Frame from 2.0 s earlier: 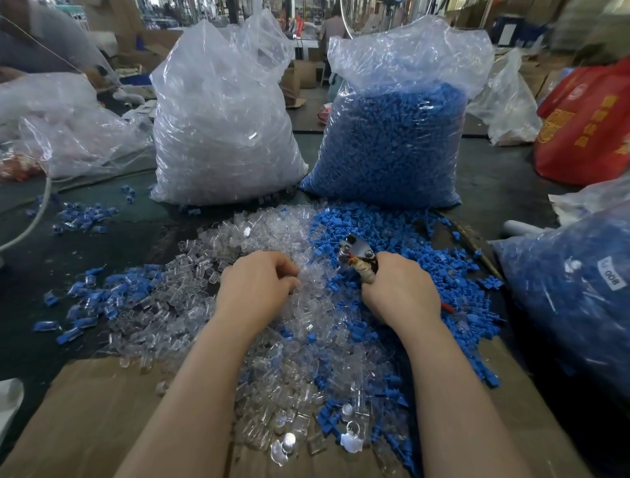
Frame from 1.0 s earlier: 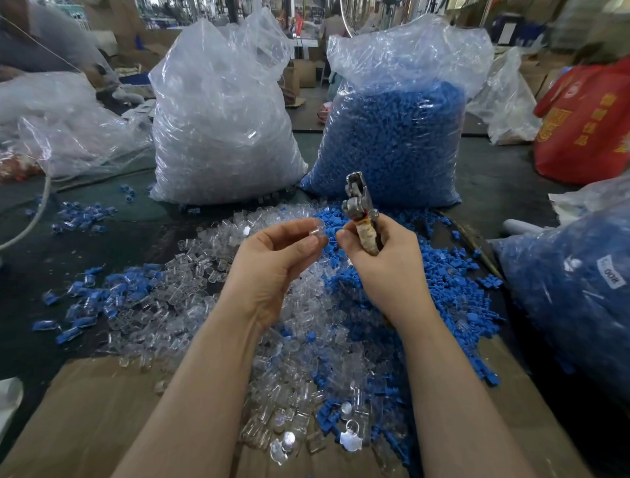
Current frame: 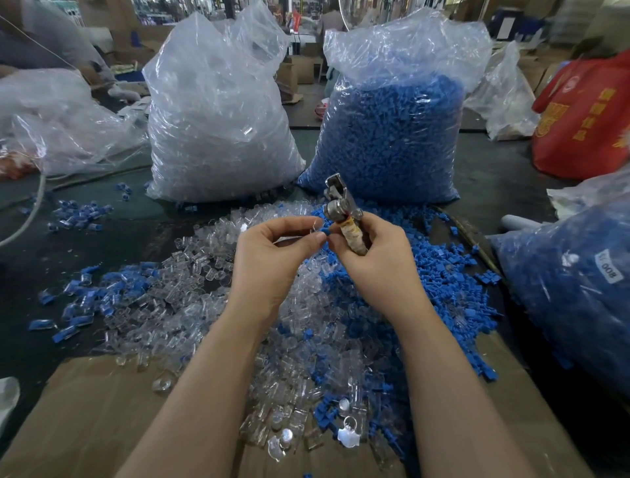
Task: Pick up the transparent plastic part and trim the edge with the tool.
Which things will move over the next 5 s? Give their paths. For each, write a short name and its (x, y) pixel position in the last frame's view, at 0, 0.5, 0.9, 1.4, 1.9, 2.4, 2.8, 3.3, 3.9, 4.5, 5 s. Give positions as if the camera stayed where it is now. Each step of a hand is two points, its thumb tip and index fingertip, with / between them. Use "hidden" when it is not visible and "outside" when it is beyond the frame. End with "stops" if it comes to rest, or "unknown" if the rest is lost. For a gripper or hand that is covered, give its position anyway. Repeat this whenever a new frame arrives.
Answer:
metal pliers with taped handle: (345, 217) (346, 219) (340, 241) (339, 244) (336, 245) (359, 243) (365, 247) (358, 260) (363, 245) (375, 211) (367, 207)
small transparent plastic part: (317, 226) (306, 216) (309, 218) (308, 218) (307, 219) (160, 227) hidden hidden hidden hidden hidden
small transparent plastic part: hidden hidden hidden hidden hidden hidden hidden hidden hidden (308, 232) (321, 227)
left hand: (325, 237)/(321, 222) (314, 229)/(307, 213) (311, 230)/(306, 213) (311, 232)/(304, 213) (310, 234)/(303, 213) (158, 221)/(169, 220) (124, 250)/(135, 235) (293, 278)/(286, 265) (278, 282)/(284, 276) (313, 245)/(308, 225) (316, 233)/(319, 223)
right hand: (329, 234)/(329, 234) (331, 239)/(332, 240) (329, 262)/(339, 261) (338, 262)/(336, 258) (341, 265)/(338, 262) (360, 258)/(370, 264) (370, 262)/(380, 267) (369, 278)/(375, 276) (369, 258)/(378, 263) (350, 228)/(353, 229) (336, 224)/(342, 227)

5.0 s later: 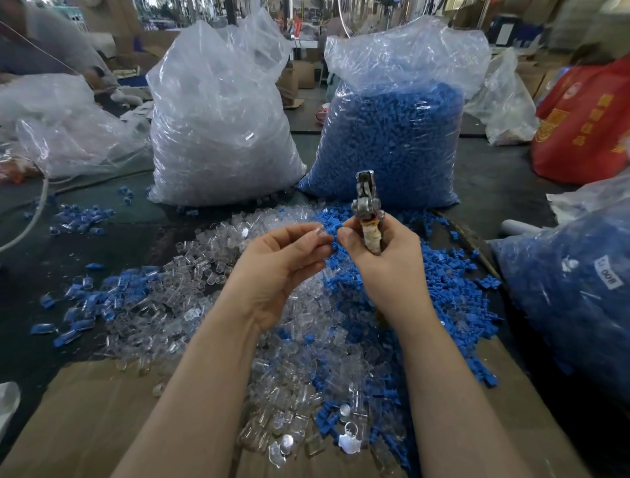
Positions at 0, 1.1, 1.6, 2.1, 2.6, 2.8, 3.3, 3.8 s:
metal pliers with taped handle: (368, 213) (353, 218) (351, 237) (344, 249) stops
small transparent plastic part: (322, 233) (324, 231) (313, 224) (318, 226) (320, 228) (321, 229) stops
left hand: (318, 238)/(321, 228) (326, 238)/(324, 223) (319, 237)/(315, 215) (321, 240)/(316, 217) (325, 240)/(320, 219) (327, 240)/(320, 219) (325, 243)/(326, 221) (324, 243)/(325, 221)
right hand: (337, 229)/(344, 232) (332, 235)/(332, 234) (337, 256)/(336, 252) (335, 268)/(338, 265) (350, 271)/(340, 266) (351, 275)/(339, 271) stops

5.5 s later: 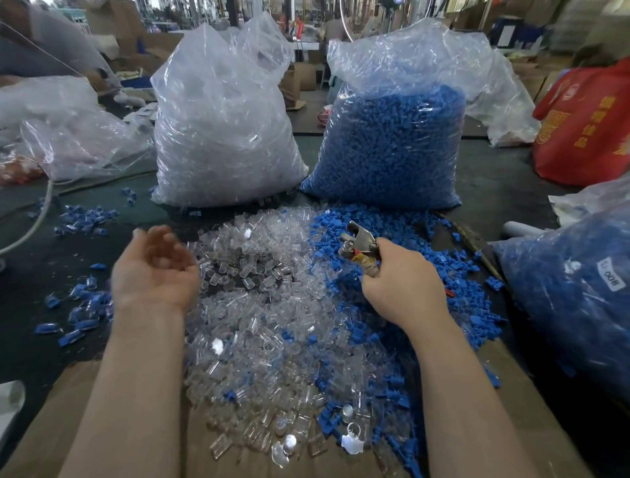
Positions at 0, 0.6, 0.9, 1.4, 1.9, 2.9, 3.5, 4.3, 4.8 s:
metal pliers with taped handle: (362, 250) (336, 252) (336, 243) (366, 258) (355, 247) (346, 223) (360, 217) (374, 208) (364, 208)
left hand: (143, 227)/(152, 226) (332, 246)/(328, 256) (317, 230)/(313, 240) (313, 277)/(288, 264) (325, 285)/(328, 260) (327, 252)/(333, 249) (335, 287)/(349, 272) (327, 247)/(323, 234) (330, 253)/(323, 228)
right hand: (368, 269)/(369, 266) (347, 277)/(346, 251) (360, 268)/(360, 250) (383, 286)/(391, 286) (363, 271)/(372, 271) (336, 256)/(337, 257) (347, 250)/(350, 250) (346, 238)/(348, 237) (339, 236)/(341, 243)

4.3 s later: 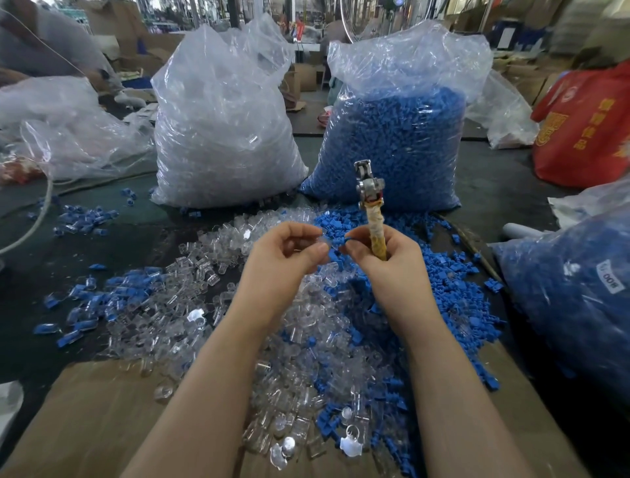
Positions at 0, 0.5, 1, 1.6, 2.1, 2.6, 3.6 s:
metal pliers with taped handle: (373, 209) (363, 209) (350, 213) (345, 216) (349, 216) (355, 214) (341, 239)
small transparent plastic part: (321, 239) (322, 240) (324, 243) (323, 238) (313, 232) (315, 233) (297, 220)
left hand: (326, 248)/(323, 235) (329, 254)/(323, 229) (326, 254)/(325, 234) (325, 247)/(322, 233) (319, 242)/(310, 229) (321, 242)/(316, 226) (301, 232)/(291, 217)
right hand: (346, 239)/(347, 238) (339, 237)/(340, 244) (331, 243)/(336, 249) (328, 244)/(332, 246) (335, 245)/(337, 251) (339, 244)/(346, 253) (331, 271)/(339, 268)

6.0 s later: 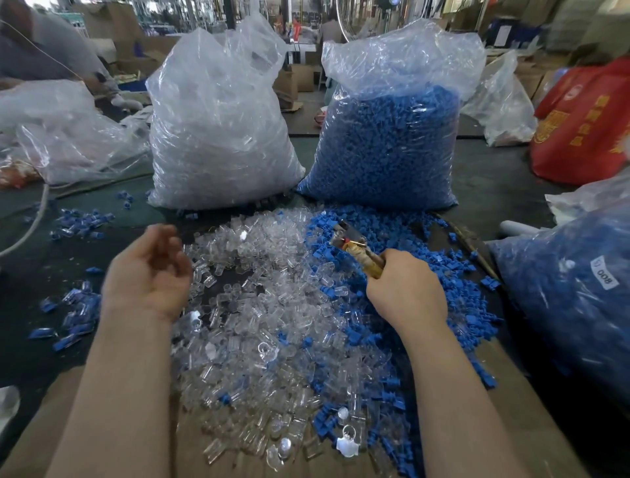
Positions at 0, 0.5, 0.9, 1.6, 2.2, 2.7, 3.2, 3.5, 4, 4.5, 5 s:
metal pliers with taped handle: (358, 250) (348, 260) (349, 251) (360, 221) (371, 208) (353, 213) (351, 215) (354, 212) (349, 211) (345, 214) (341, 219)
small transparent plastic part: hidden hidden hidden (300, 250) (308, 240) (322, 251) (320, 247) (323, 247) (322, 242) stops
left hand: (167, 228)/(173, 224) (289, 271)/(299, 269) (288, 276)/(300, 271) (299, 259)/(302, 246) (313, 250)/(308, 235) (326, 259)/(324, 239) (319, 257)/(320, 243) (319, 255)/(325, 242) (322, 254)/(326, 235) (319, 247)/(317, 232) (320, 248)/(321, 234)
right hand: (374, 272)/(380, 277) (366, 284)/(373, 282) (363, 274)/(369, 262) (348, 247)/(354, 246) (340, 238)/(349, 233) (331, 250)/(342, 242) (330, 251)/(343, 243) (331, 247)/(343, 241) (327, 247)/(339, 240) (325, 242)/(329, 243) (326, 245)/(328, 244)

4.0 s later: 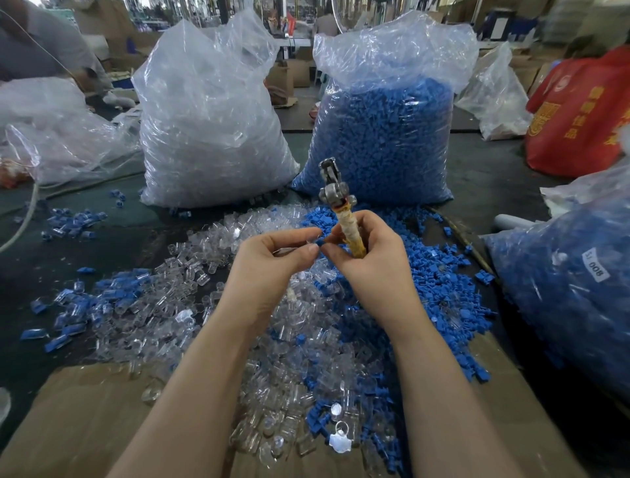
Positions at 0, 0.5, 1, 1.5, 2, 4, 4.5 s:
metal pliers with taped handle: (343, 207) (338, 211) (334, 216) (336, 237) (330, 246) (350, 260) (349, 261)
small transparent plastic part: (316, 239) (313, 234) (315, 236) (293, 220) (294, 219) hidden hidden
left hand: (316, 251)/(319, 231) (312, 244)/(311, 229) (314, 245)/(314, 231) (299, 235)/(294, 216) (297, 232)/(291, 211) (162, 221)/(172, 219) (284, 277)/(290, 275)
right hand: (321, 244)/(332, 237) (319, 239)/(322, 240) (319, 242)/(321, 241) (328, 265)/(336, 266) (327, 276)/(334, 268) (369, 279)/(374, 280) (370, 282)/(375, 280)

